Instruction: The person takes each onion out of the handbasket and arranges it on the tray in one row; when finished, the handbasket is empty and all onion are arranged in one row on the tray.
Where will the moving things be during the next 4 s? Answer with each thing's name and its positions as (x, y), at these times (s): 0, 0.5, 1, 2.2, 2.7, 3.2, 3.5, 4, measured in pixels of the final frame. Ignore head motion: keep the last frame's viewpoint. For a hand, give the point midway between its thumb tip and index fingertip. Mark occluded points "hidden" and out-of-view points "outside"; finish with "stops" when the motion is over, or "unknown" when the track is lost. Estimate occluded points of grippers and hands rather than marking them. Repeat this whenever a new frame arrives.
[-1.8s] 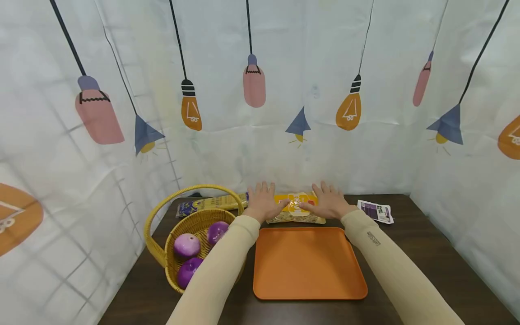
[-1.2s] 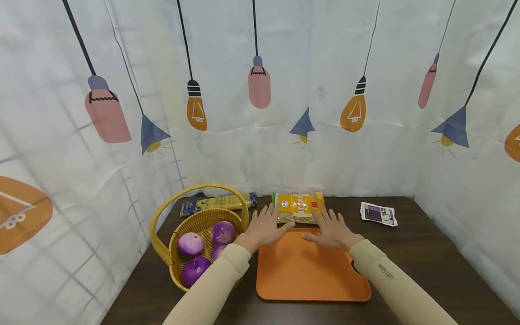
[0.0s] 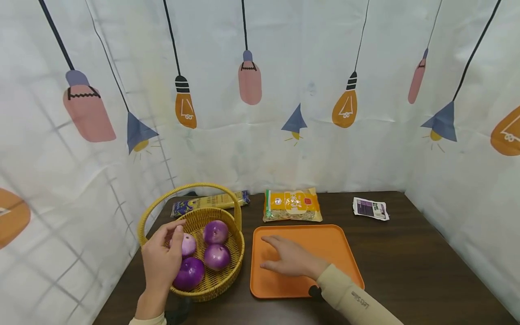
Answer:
purple and white onion: (216, 257) (216, 257) (216, 257) (221, 255) (220, 255) (218, 254) (220, 250) (225, 248)
left hand: (170, 227) (120, 235) (147, 234) (162, 250) stops
right hand: (252, 253) (239, 247) (219, 246) (209, 250) (205, 255) (204, 256) (204, 251) (211, 248)

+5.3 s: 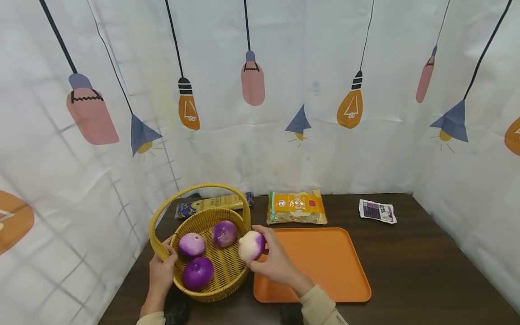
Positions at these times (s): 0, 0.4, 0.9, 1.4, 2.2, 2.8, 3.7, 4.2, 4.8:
purple and white onion: (252, 246) (255, 247) (269, 241) (271, 246) (266, 248) stops
right hand: (241, 247) (246, 249) (259, 243) (263, 248) (259, 251) (260, 251) (264, 248) (256, 240) (228, 258)

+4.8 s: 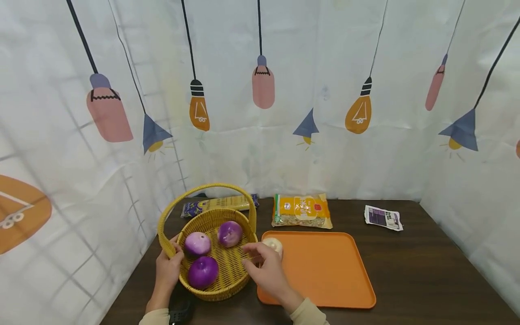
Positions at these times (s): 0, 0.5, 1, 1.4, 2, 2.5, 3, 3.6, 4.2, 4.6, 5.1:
deep purple onion: (203, 273) (203, 273) (203, 273) (202, 272) (206, 273) (206, 273) (209, 265) (216, 258) (235, 253) (254, 253) (270, 252)
right hand: (234, 257) (209, 259) (200, 265) (194, 270) (193, 275) (194, 276) (196, 267) (203, 257) (222, 251) (242, 251) (259, 252)

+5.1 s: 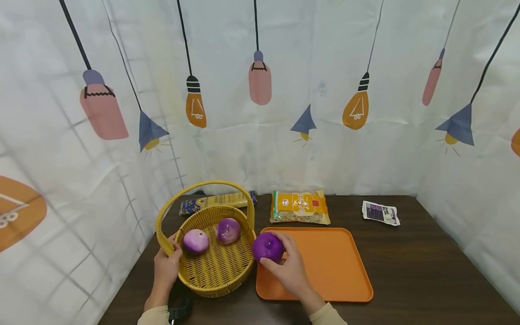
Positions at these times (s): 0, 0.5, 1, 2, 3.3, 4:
deep purple onion: (268, 248) (280, 248) (295, 243) (298, 249) stops
right hand: (257, 248) (270, 246) (286, 242) (292, 249) stops

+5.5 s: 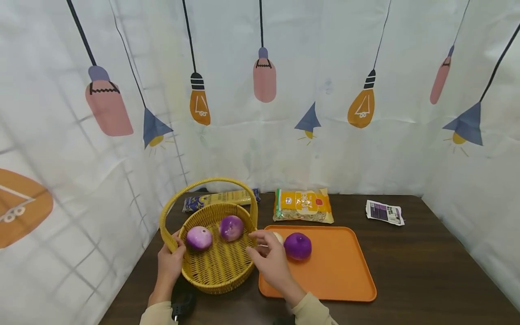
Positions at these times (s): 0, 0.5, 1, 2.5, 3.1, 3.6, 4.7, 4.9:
purple and cream onion: (232, 228) (232, 228) (231, 228) (220, 243) (219, 248) (220, 242) (227, 243) (231, 245)
right hand: (239, 245) (220, 238) (222, 228) (206, 245) (205, 250) (207, 245) (215, 244) (218, 246)

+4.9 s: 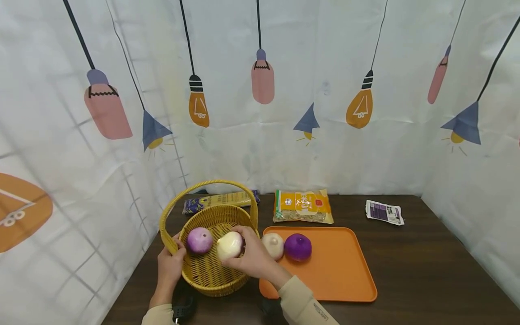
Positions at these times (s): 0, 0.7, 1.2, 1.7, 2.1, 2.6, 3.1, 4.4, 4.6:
purple and cream onion: (231, 246) (243, 250) (259, 252) (270, 257) (278, 259) (301, 251) (319, 244) (339, 247) (336, 249)
right hand: (218, 248) (231, 249) (250, 252) (262, 256) (268, 261) (295, 254) (314, 245) (333, 248) (329, 250)

